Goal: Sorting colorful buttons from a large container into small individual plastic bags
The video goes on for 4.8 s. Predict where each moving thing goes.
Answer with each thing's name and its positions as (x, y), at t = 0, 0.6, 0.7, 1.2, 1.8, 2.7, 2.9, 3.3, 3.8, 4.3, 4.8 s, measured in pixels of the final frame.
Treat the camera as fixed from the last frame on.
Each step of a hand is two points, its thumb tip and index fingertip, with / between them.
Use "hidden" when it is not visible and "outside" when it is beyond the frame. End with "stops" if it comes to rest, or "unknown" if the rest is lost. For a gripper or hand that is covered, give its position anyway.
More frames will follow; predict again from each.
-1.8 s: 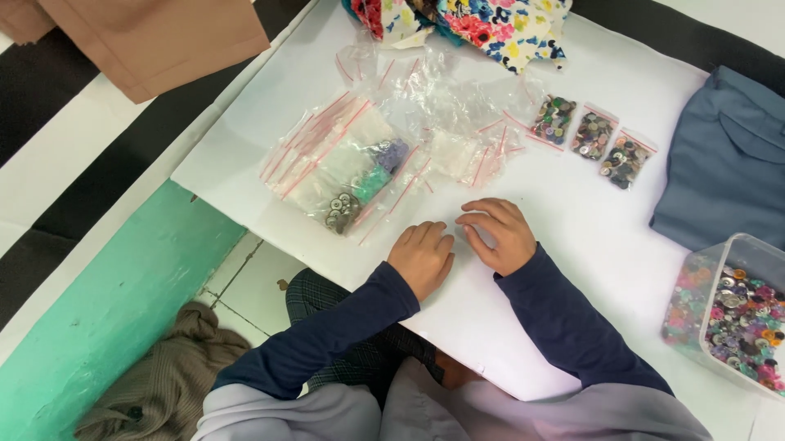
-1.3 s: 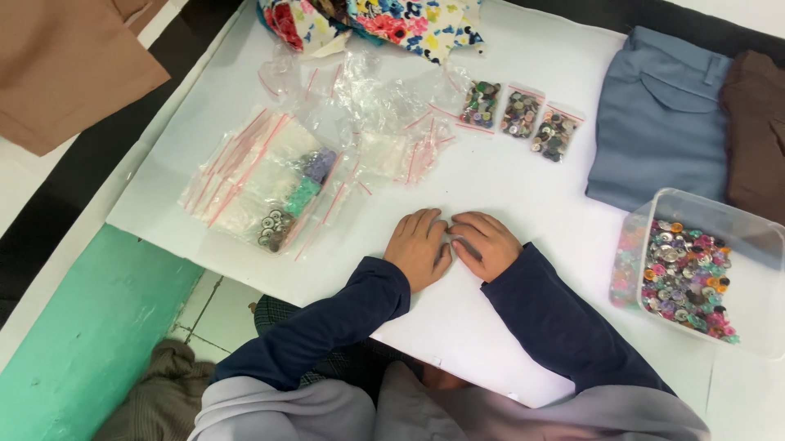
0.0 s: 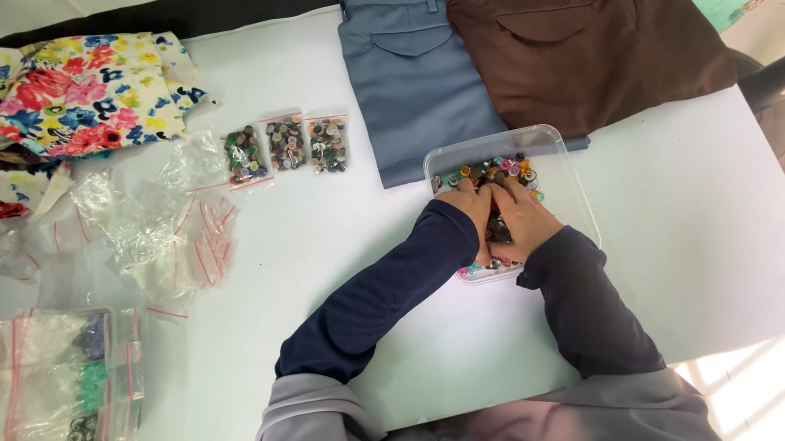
pink button: hidden hidden hidden hidden hidden hidden hidden (354, 248) (338, 255) (337, 253) (346, 257)
pink button: hidden hidden hidden hidden hidden hidden hidden (425, 285) (403, 259) (385, 237) (385, 236)
left hand: (483, 253)/(480, 199) (494, 188)/(500, 172) (495, 188)/(501, 174) (489, 241)/(487, 221) (492, 224)/(498, 210) (493, 179)/(505, 173) (466, 185)/(473, 168) (367, 246)/(364, 233) (354, 250)/(348, 244) (354, 248)/(351, 237) (380, 245)/(381, 227)
right hand: (486, 251)/(488, 186) (517, 196)/(518, 171) (523, 194)/(519, 176) (514, 190)/(513, 185) (501, 226)/(503, 207) (502, 205)/(503, 188) (515, 181)/(503, 172) (416, 298)/(412, 286) (381, 238)/(368, 231) (375, 245)/(368, 229) (395, 298)/(381, 304)

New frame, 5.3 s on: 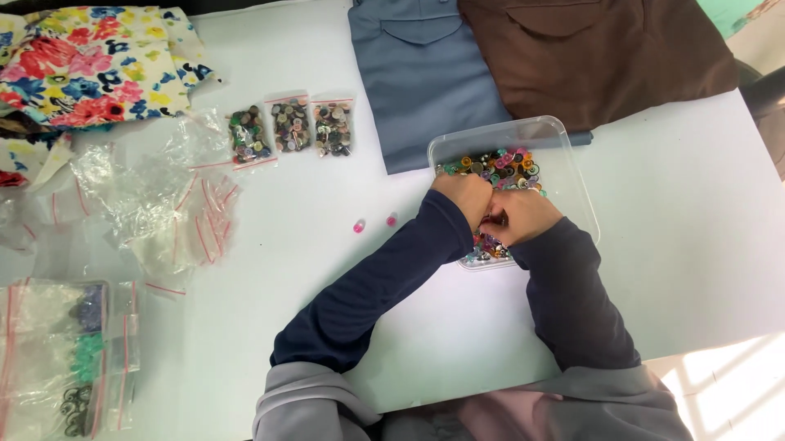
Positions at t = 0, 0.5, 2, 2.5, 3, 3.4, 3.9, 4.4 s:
pink button: hidden (496, 204) (329, 231) stops
left hand: (477, 205)/(473, 213) (479, 208)/(480, 192) (301, 247)/(296, 238) (302, 247)/(293, 234) (374, 258)/(374, 248) (481, 256)/(487, 192) (477, 187)/(476, 186) (488, 177)/(491, 166)
right hand: (482, 228)/(493, 214) (495, 199)/(487, 196) (318, 239)/(303, 226) (319, 245)/(305, 229) (410, 255)/(401, 239) (472, 262)/(482, 193) (484, 218)/(484, 193) (507, 188)/(505, 170)

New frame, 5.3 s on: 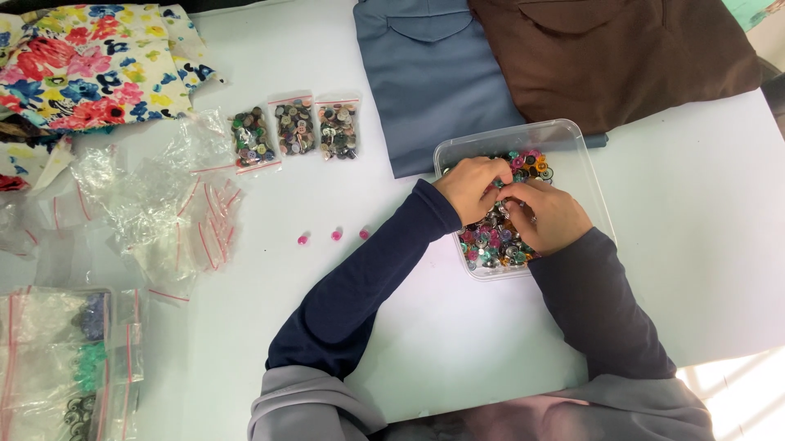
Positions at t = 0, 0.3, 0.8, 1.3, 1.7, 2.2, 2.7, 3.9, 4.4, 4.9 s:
pink button: hidden hidden (462, 211) (361, 268) (359, 253) hidden hidden (369, 246) stops
pink button: hidden hidden (502, 205) hidden hidden hidden hidden (398, 239) stops
left hand: (498, 190)/(506, 181) (501, 175)/(506, 172) (468, 221)/(470, 203) (359, 269)/(357, 262) (360, 255)/(357, 242) (363, 250)/(364, 225) (376, 243)/(378, 230) (475, 244)/(468, 242) (480, 223)/(471, 228) (472, 201)/(489, 200)
right hand: (508, 206)/(502, 197) (487, 239)/(478, 226) (491, 213)/(504, 205) (426, 261)/(429, 261) (382, 256)/(382, 250) (384, 248)/(370, 233) (390, 241)/(385, 228) (504, 228)/(507, 211) (516, 210)/(506, 206) (544, 189)/(521, 183)

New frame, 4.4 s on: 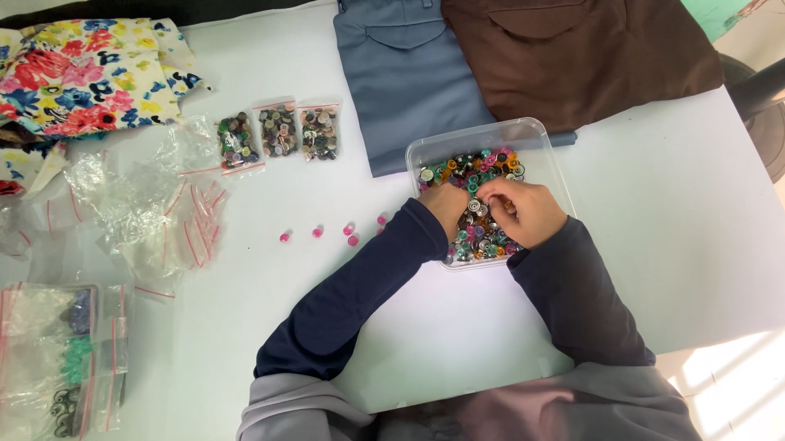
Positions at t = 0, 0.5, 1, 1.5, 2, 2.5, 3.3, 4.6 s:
pink button: hidden (448, 191) (269, 218) (285, 257) hidden hidden hidden (295, 250)
pink button: hidden (507, 178) (414, 257) hidden hidden hidden (328, 243) (328, 243)
left hand: (458, 216)/(448, 220) (442, 190)/(458, 188) (266, 220)/(260, 201) (285, 259)/(286, 252) (289, 256)/(296, 243) (298, 261)/(306, 248) (302, 257)/(307, 240) (449, 211)/(451, 210)
right hand: (489, 201)/(479, 198) (512, 178)/(489, 173) (390, 263)/(384, 250) (304, 258)/(295, 251) (312, 255)/(291, 245) (312, 251)/(298, 247) (394, 243)/(385, 227) (480, 217)/(473, 211)

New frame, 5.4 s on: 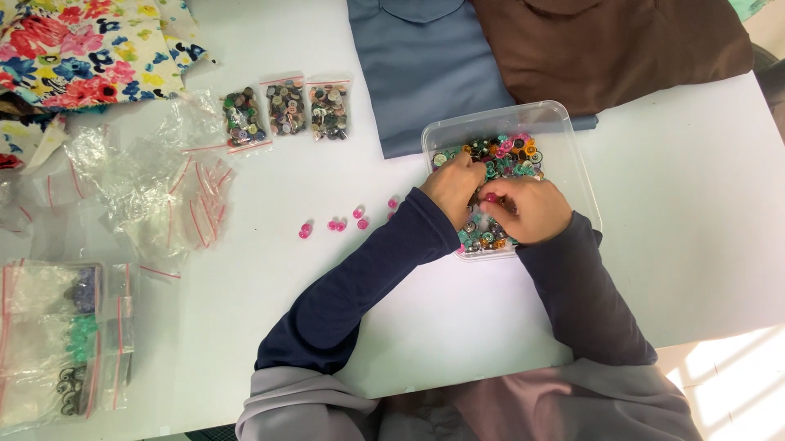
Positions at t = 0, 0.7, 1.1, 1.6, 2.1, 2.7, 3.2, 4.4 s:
small clear zip bag: hidden hidden hidden hidden hidden (157, 250) (145, 280) (282, 243)
pink button: hidden (442, 196) (278, 229) (275, 237) stops
pink button: (491, 197) (395, 219) (326, 234) (282, 232) (281, 228) stops
left hand: (470, 202)/(473, 181) (452, 207)/(448, 195) (277, 242)/(270, 228) (269, 250)/(259, 238) (236, 267)/(225, 255) (198, 281)/(176, 259) (183, 301)/(164, 289) (293, 262)/(280, 256)
right hand: (487, 202)/(482, 198) (483, 185)/(485, 165) (312, 251)/(301, 242) (265, 243)/(259, 237) (240, 258)/(224, 249) (196, 262)/(162, 246) (183, 275)/(159, 267) (295, 239)/(292, 227)

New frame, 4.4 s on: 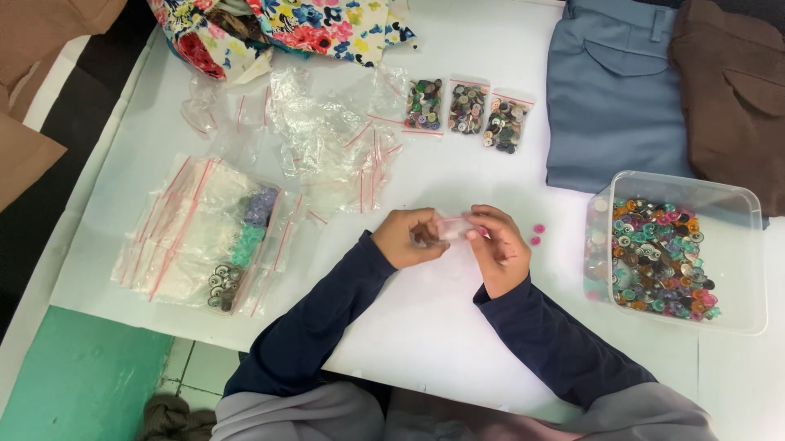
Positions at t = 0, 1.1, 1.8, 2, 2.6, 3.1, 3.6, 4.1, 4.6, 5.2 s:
small clear zip bag: (454, 228) (440, 253) (443, 259) (443, 259) (391, 203) (396, 204) (432, 241) (434, 236) (426, 219) (428, 225)
pink button: (447, 224) (447, 224) (447, 224) (447, 224) (447, 224) (447, 224) (447, 224) (447, 224) (447, 224) (473, 201)
pink button: (421, 220) (421, 220) (421, 220) (421, 220) (421, 220) (426, 221) (451, 212) (438, 230) (427, 246) (422, 252)
left hand: (445, 248)/(436, 238) (454, 245)/(440, 237) (453, 232)/(470, 240) (454, 234)/(473, 239) (370, 157)/(426, 173) (374, 159)/(429, 177) (437, 213)/(460, 221) (437, 209)/(458, 222) (416, 184)/(433, 201) (422, 188)/(435, 209)
right hand: (473, 230)/(473, 218) (462, 245)/(463, 239) (467, 243)/(470, 243) (467, 245)/(467, 246) (446, 240)/(440, 235) (430, 221)/(427, 221) (456, 217)/(448, 203) (455, 224)/(460, 233) (479, 183)/(466, 173) (471, 207)/(465, 197)

